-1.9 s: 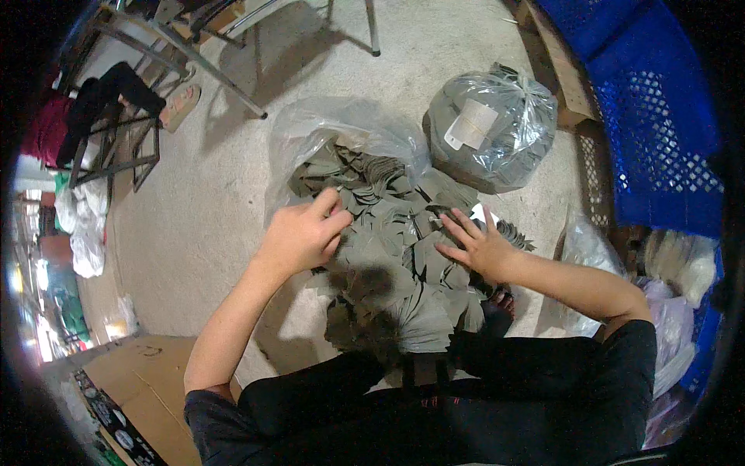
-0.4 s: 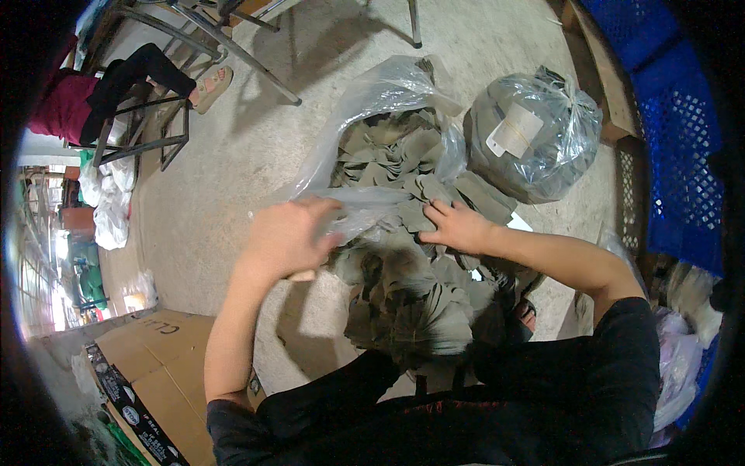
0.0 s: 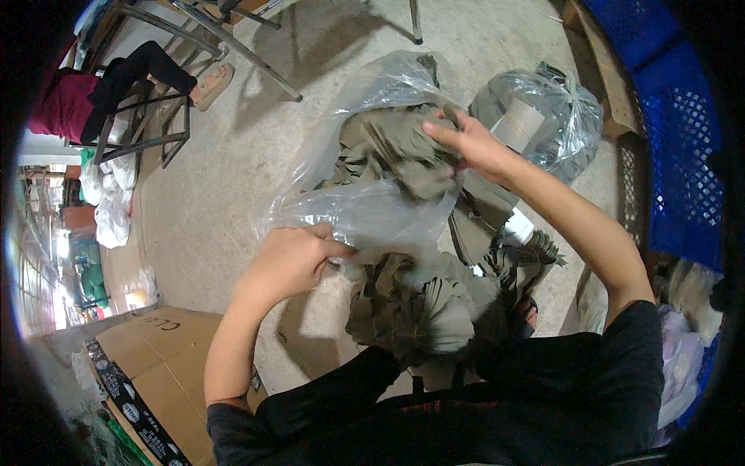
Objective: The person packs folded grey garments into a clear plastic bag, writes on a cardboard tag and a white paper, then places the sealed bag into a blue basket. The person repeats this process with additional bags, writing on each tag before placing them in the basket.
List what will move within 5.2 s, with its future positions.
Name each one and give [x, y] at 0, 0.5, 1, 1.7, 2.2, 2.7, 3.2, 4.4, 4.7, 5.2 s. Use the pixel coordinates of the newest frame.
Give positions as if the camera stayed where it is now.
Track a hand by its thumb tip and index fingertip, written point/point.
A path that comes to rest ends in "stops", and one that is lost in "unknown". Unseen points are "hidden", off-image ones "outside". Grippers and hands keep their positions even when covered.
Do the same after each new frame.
clear plastic bag: [361, 163] [366, 157] [381, 150] [393, 152] [399, 156] [397, 154] [393, 167] [388, 171] [392, 173] [385, 169]
brown cardboard tag: hidden hidden hidden hidden hidden hidden hidden [292, 259] [277, 251] [276, 247]
grey fabric bundle: [407, 149] [396, 138] [396, 138] [396, 138] [396, 138] hidden hidden hidden hidden hidden
grey fabric bundle: [480, 216] [480, 216] [475, 197] [379, 189] [379, 189] hidden hidden hidden hidden hidden
grey fabric bundle: [520, 262] [520, 262] [520, 262] [520, 262] [513, 255] [397, 149] [391, 152] [391, 152] [391, 152] hidden
grey fabric bundle: [440, 309] [440, 309] [440, 309] [440, 309] [440, 309] [440, 309] [426, 310] [396, 199] stops
grey fabric bundle: [396, 266] [396, 266] [396, 266] [396, 266] [396, 266] [396, 266] [396, 266] [396, 266] [408, 281] [524, 124]
left hand: [317, 261]/[343, 253] [266, 253]/[298, 240] [293, 248]/[313, 228] [315, 247]/[343, 230] [327, 243]/[342, 230] [318, 217]/[345, 199] [320, 227]/[336, 214] [332, 224]/[334, 212] [353, 213]/[358, 217] [313, 214]/[291, 154]
right hand: [428, 127]/[427, 125] [463, 195]/[448, 163] [490, 204]/[492, 190] [471, 205]/[475, 198] [526, 272]/[517, 233] [402, 200]/[406, 167] [445, 342]/[408, 309] [453, 301]/[440, 276] [442, 287]/[424, 257] [574, 116]/[558, 84]

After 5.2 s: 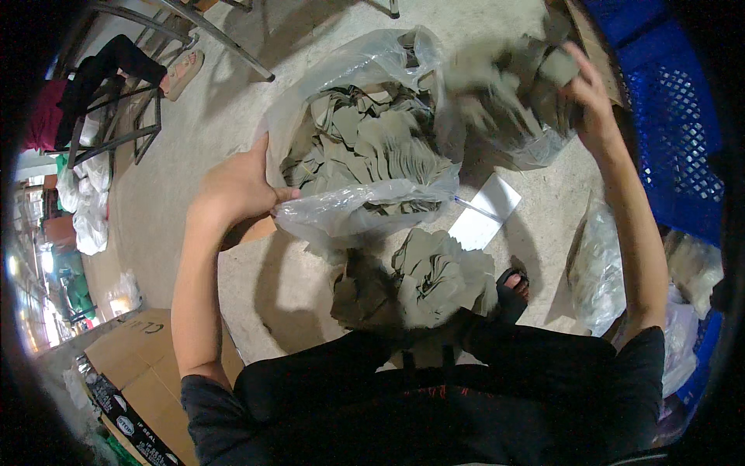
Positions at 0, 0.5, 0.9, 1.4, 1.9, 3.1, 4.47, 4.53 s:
clear plastic bag: [363, 140] [349, 144] [357, 141] [350, 133] [336, 124] [347, 131] [350, 157] [350, 157]
brown cardboard tag: [250, 231] [220, 224] [236, 216] [239, 213] [218, 192] [313, 76] [323, 338] [319, 336]
grey fabric bundle: [512, 87] [368, 135] [368, 135] hidden hidden hidden hidden hidden
grey fabric bundle: [428, 275] [428, 275] [424, 277] [420, 162] [330, 131] [358, 136] stops
grey fabric bundle: [475, 280] [475, 280] [475, 280] [475, 280] [475, 280] [499, 188] [456, 172] [456, 172]
grey fabric bundle: [363, 291] [363, 291] [363, 291] [363, 291] [363, 291] [363, 291] [382, 299] [380, 299]
left hand: [288, 192]/[263, 129] [233, 181]/[230, 146] [261, 169]/[251, 157] [272, 157]/[267, 153] [206, 136]/[204, 143] [335, 11]/[337, 3] [359, 313]/[347, 280] [357, 315]/[351, 276]
right hand: [564, 80]/[545, 50] [427, 291]/[388, 262] [465, 297]/[430, 272] [481, 186]/[452, 142] [315, 169]/[286, 140] [490, 130]/[473, 117] [414, 300]/[401, 286] [411, 303]/[397, 290]

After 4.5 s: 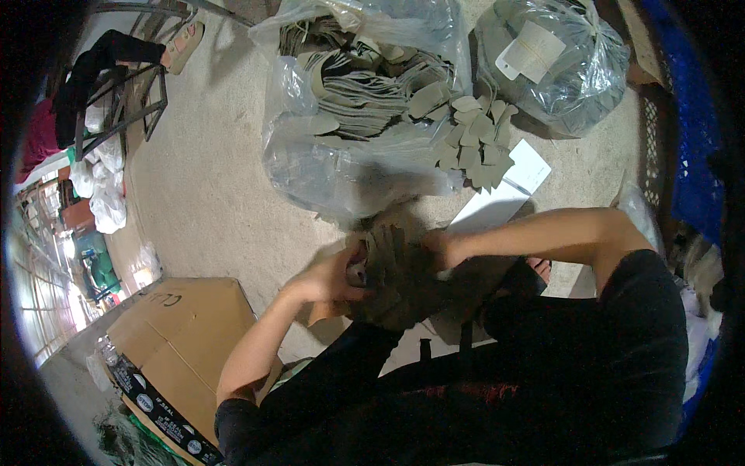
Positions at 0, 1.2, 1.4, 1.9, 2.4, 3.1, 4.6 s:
clear plastic bag: [361, 116] [361, 116] [360, 92] [335, 98] [348, 88] [335, 112] [336, 83]
brown cardboard tag: [327, 310] [336, 242] [290, 232] [189, 208] [189, 201] [212, 204] hidden
grey fabric bundle: [475, 140] [475, 140] [475, 140] [475, 140] [467, 131] outside [371, 59]
grey fabric bundle: [393, 270] [350, 61] [352, 65] [310, 35] stops
grey fabric bundle: [347, 222] [347, 222] [347, 222] [347, 222] [347, 222] [347, 222] [171, 176]
left hand: [367, 289]/[363, 246] [372, 177]/[368, 147] [364, 194]/[365, 169] [144, 173]/[147, 160] [165, 163]/[157, 144] [194, 151]/[194, 140] [155, 239]/[144, 197]
right hand: [427, 272]/[414, 257] [414, 67]/[397, 71] [413, 87]/[403, 89] [402, 71]/[383, 29] [490, 162]/[464, 119] outside [405, 188]/[378, 182]

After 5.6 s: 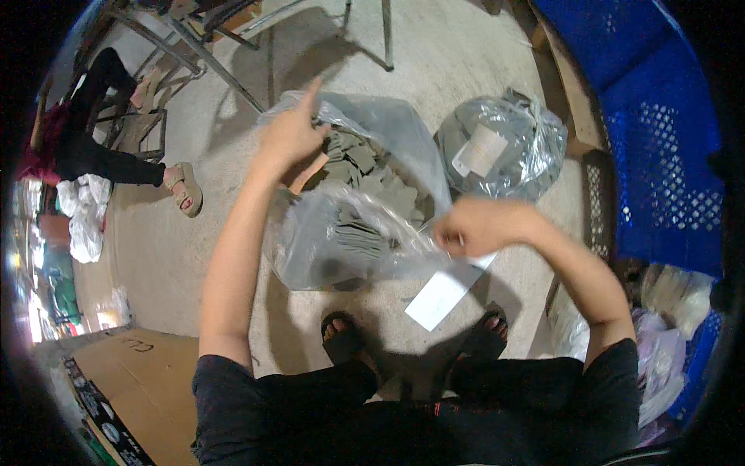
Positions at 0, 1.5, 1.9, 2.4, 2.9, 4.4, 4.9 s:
clear plastic bag: [355, 192] [344, 233] stops
brown cardboard tag: [306, 172] [286, 158] [287, 168] [334, 199] [376, 175] [374, 187] [378, 188]
pen with blue end: [456, 280] [464, 257] [466, 195] [404, 163] [447, 139] [485, 213] [481, 212]
left hand: [323, 128]/[316, 104] [241, 76]/[276, 99] [253, 82]/[282, 111] [318, 92]/[346, 132] [374, 157]/[393, 140] [378, 158]/[392, 159] [376, 159]/[390, 161]
right hand: [450, 240]/[442, 231] [454, 250]/[467, 248] [469, 209]/[476, 199] [373, 181]/[376, 173] [418, 155]/[425, 162] [428, 160]/[432, 176] [423, 166]/[429, 183]

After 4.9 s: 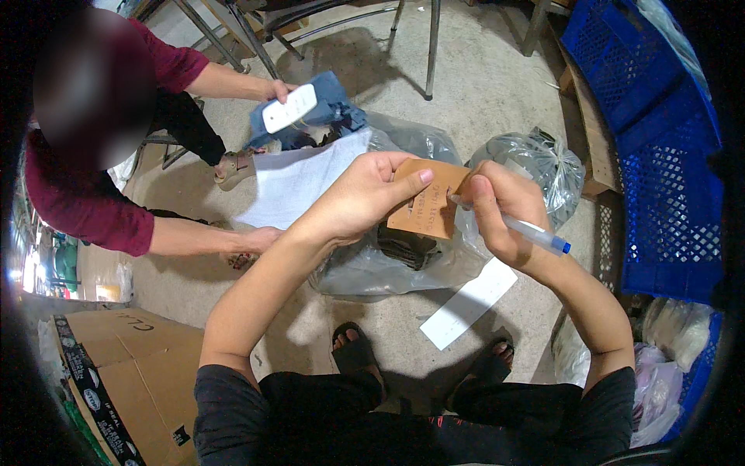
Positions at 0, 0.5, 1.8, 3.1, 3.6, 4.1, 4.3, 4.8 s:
brown cardboard tag: [427, 199] [431, 214] [436, 279] [442, 244] [446, 233] [447, 250] [446, 242] [444, 235]
pen with blue end: [518, 225] [541, 212] [495, 261] [507, 243] [509, 216] [498, 226] [497, 225] [500, 220]
white paper strip: [468, 303] [468, 303] [469, 305] [468, 329] [461, 289] [456, 311] [459, 303] [448, 291]
left hand: [431, 173]/[439, 178] [438, 193]/[440, 197] [442, 284]/[458, 265] [432, 234]/[452, 212] [447, 227]/[449, 223] [459, 260]/[457, 244] [452, 248]/[451, 233] [454, 240]/[451, 231]
right hand: [474, 183]/[473, 199] [498, 167]/[493, 192] [510, 271]/[502, 267] [504, 273]/[496, 264] [508, 244]/[495, 229] [500, 253]/[489, 247] [498, 250]/[487, 242] [495, 243]/[489, 236]

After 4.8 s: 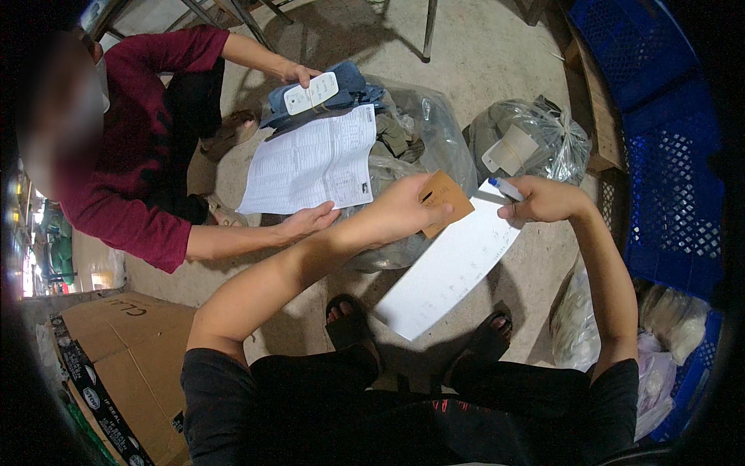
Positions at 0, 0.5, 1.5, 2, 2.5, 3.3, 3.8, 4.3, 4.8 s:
brown cardboard tag: [445, 203] [440, 195] [437, 185] [428, 161] [435, 205] [367, 139] [444, 180] [451, 202] [456, 194]
pen with blue end: [505, 189] [506, 167] [528, 201] [536, 168] [530, 159] [531, 155] [563, 139] [554, 145] [559, 144]
white paper strip: [448, 263] [426, 251] [425, 247] [436, 230] [484, 237] [434, 147] [463, 104] [442, 136] [447, 131]
left hand: [456, 209]/[453, 199] [449, 201]/[450, 197] [442, 188]/[445, 193] [436, 167]/[440, 164] [456, 214]/[451, 204] [401, 140]/[399, 123] [422, 170]/[424, 161] [434, 175]/[437, 170] [438, 178]/[443, 177]
right hand: [500, 214]/[492, 205] [496, 193]/[492, 188] [483, 173]/[489, 188] [497, 156]/[493, 151] [489, 156]/[488, 153] [503, 155]/[495, 147] [539, 118]/[533, 110] [520, 129]/[512, 122] [525, 127]/[516, 120]

